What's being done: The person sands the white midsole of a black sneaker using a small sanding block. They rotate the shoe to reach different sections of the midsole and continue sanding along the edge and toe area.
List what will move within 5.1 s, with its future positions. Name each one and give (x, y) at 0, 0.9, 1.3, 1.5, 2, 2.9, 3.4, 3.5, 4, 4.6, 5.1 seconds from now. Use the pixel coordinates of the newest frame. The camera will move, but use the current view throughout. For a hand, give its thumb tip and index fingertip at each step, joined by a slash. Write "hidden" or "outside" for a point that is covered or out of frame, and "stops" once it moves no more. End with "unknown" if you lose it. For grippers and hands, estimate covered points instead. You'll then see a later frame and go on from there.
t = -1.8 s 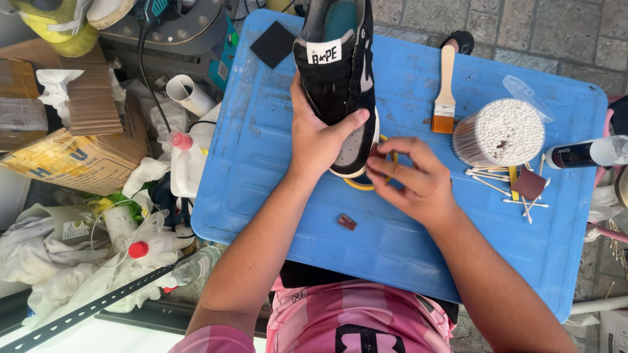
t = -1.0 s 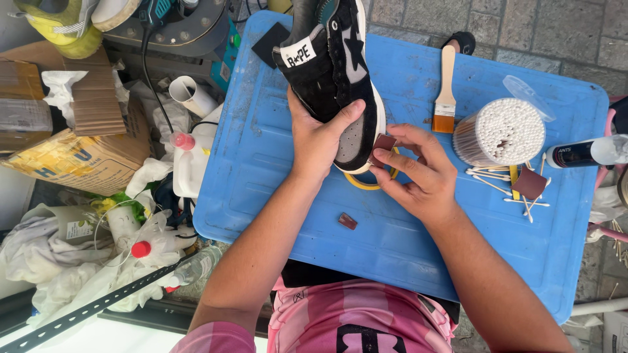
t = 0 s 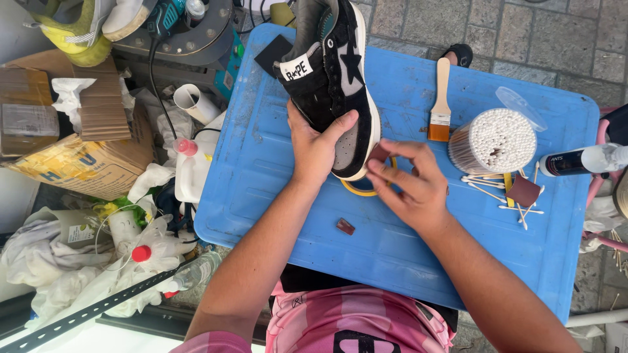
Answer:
black sneaker with white midsole: (332, 88) (332, 87) (332, 88) (335, 87) (352, 85) (315, 92) (306, 106) stops
small reddish-brown sanding block: (379, 155) (381, 155) (386, 154) (395, 152) (396, 178) (393, 174) (400, 152) (400, 148) (393, 139) (393, 144) (391, 138)
yellow tape roll: (368, 170) (368, 170) (368, 170) (368, 170) (368, 170) (390, 150) stops
left hand: (351, 113)/(314, 88) (357, 113)/(316, 84) (362, 116)/(296, 88) (365, 121)/(290, 87) (310, 141)/(356, 122) (331, 134)/(369, 115) (335, 183)/(351, 137) (356, 177)/(370, 141) (361, 173)/(363, 141) stops
right hand: (369, 176)/(371, 164) (371, 178)/(375, 165) (378, 170)/(383, 160) (389, 166)/(393, 152) (396, 194)/(396, 175) (393, 192)/(395, 173) (397, 170)/(400, 153) (397, 166)/(397, 149) (392, 160)/(391, 147) (391, 165)/(391, 151) (391, 160)/(389, 147)

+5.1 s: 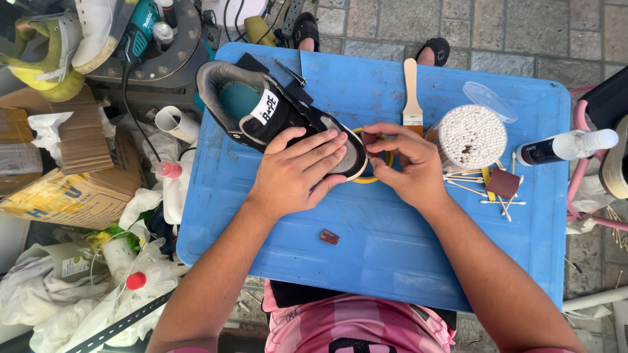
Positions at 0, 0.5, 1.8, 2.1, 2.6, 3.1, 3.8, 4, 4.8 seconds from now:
small reddish-brown sanding block: (371, 141) (376, 159) (375, 160) (374, 164) (375, 160) (378, 151) (373, 157) (379, 149) (375, 145)
right hand: (373, 163)/(369, 151) (372, 176)/(372, 167) (370, 177)/(377, 170) (368, 180)/(376, 173) (369, 176)/(376, 170) (370, 173)/(376, 165) (370, 177)/(374, 169) (377, 168)/(376, 159) (373, 164)/(376, 157)

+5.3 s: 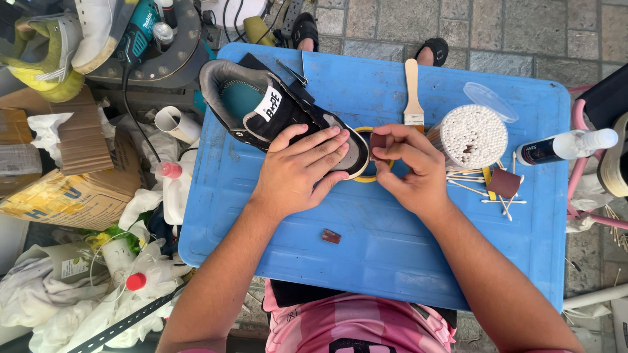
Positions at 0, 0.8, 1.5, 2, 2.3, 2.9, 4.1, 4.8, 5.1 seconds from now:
black sneaker with white midsole: (283, 119) (283, 118) (284, 119) (284, 119) (281, 119) (278, 122) (264, 149) (264, 158) (263, 154)
small reddish-brown sanding block: (378, 143) (376, 160) (375, 163) (375, 162) (386, 145) (372, 145) (383, 157) (367, 178) (358, 173)
left hand: (347, 175)/(346, 147) (348, 174)/(346, 147) (347, 174)/(347, 146) (346, 175)/(345, 147) (346, 176)/(346, 146) (338, 184)/(339, 151) (327, 179)/(334, 131) (349, 184)/(324, 141) (346, 187)/(332, 143)
right hand: (378, 162)/(380, 155) (369, 179)/(373, 172) (367, 179)/(373, 172) (364, 178)/(371, 173) (380, 160)/(385, 154) (368, 166)/(373, 157) (385, 167)/(381, 148) (372, 185)/(370, 179) (361, 181)/(368, 176)

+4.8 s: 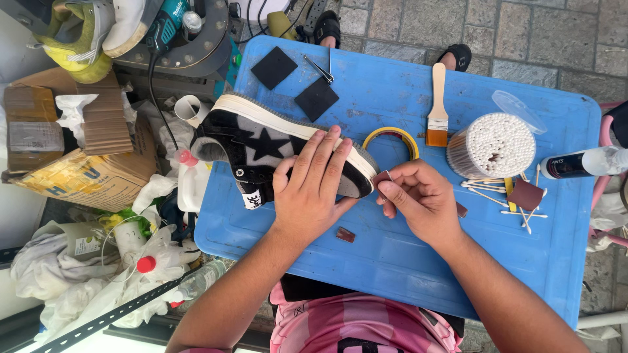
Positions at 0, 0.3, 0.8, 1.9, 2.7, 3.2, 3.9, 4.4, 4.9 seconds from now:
black sneaker with white midsole: (283, 152) (282, 148) (284, 146) (285, 145) (282, 147) (281, 148) (284, 146) (284, 145) (292, 132)
small reddish-brown sanding block: (383, 179) (374, 174) (378, 167) (379, 149) (381, 175) (372, 165) (394, 185) (375, 166) (407, 190)
left hand: (364, 184)/(344, 140) (361, 187)/(352, 142) (365, 184)/(352, 135) (368, 179)/(355, 133) (368, 183)/(349, 137) (367, 183)/(346, 138) (367, 184)/(348, 138) (368, 184)/(348, 135) (352, 192)/(371, 120)
right hand: (387, 187)/(386, 181) (377, 182)/(384, 178) (379, 175)/(388, 169) (383, 157)/(388, 155) (385, 180)/(391, 180) (383, 169)/(383, 166) (408, 178)/(405, 168) (382, 170)/(380, 153) (416, 175)/(421, 165)

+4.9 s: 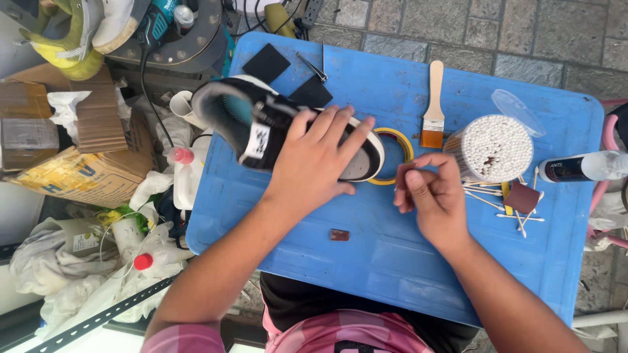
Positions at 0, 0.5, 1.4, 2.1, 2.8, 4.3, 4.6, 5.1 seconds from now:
black sneaker with white midsole: (286, 130) (291, 116) (292, 118) (293, 116) (295, 116) (294, 115) (300, 104) (302, 120)
small reddish-brown sanding block: (403, 190) (393, 172) (400, 154) (387, 136) (389, 141) (399, 153) (399, 153) (404, 144)
left hand: (348, 192)/(367, 119) (343, 186)/(369, 121) (349, 185)/(373, 118) (348, 187)/(370, 122) (349, 186)/(371, 124) (345, 193)/(367, 125) (341, 172)/(373, 116) (360, 174)/(370, 117)
right hand: (413, 175)/(419, 164) (391, 182)/(395, 165) (398, 174)/(405, 150) (387, 156)/(384, 144) (390, 159)/(387, 145) (391, 164)/(398, 148) (392, 161)/(397, 145) (398, 155)/(405, 139)

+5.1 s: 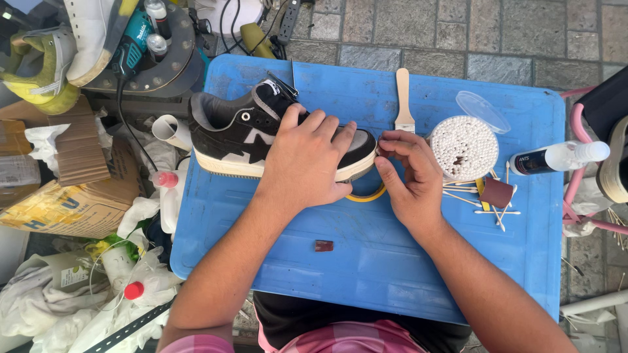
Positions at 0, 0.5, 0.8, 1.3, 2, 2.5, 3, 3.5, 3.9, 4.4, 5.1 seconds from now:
black sneaker with white midsole: (281, 135) (283, 133) (284, 131) (284, 129) (282, 131) (281, 116) (280, 132) (281, 127) stops
small reddish-brown sanding block: (382, 150) (377, 152) (374, 155) (373, 157) (391, 154) (343, 206) (377, 138) (377, 143) (367, 147) (368, 145) (375, 140)
yellow tape roll: (363, 175) (363, 175) (363, 175) (363, 175) (363, 175) (353, 201) stops
left hand: (343, 183)/(346, 127) (346, 179)/(348, 125) (347, 178)/(349, 124) (350, 172)/(348, 120) (348, 178)/(352, 126) (356, 155)/(346, 110) (343, 176)/(348, 127) (345, 169)/(341, 133) (346, 168)/(340, 132) (347, 165)/(341, 131) (347, 161)/(340, 131)
right hand: (378, 161)/(382, 145) (366, 170)/(373, 153) (364, 169)/(372, 153) (359, 171)/(364, 156) (388, 162)/(393, 148) (343, 216)/(343, 202) (377, 147)/(381, 137) (371, 153)/(377, 144) (360, 163)/(364, 146) (362, 158)/(368, 142) (368, 151)/(372, 135)

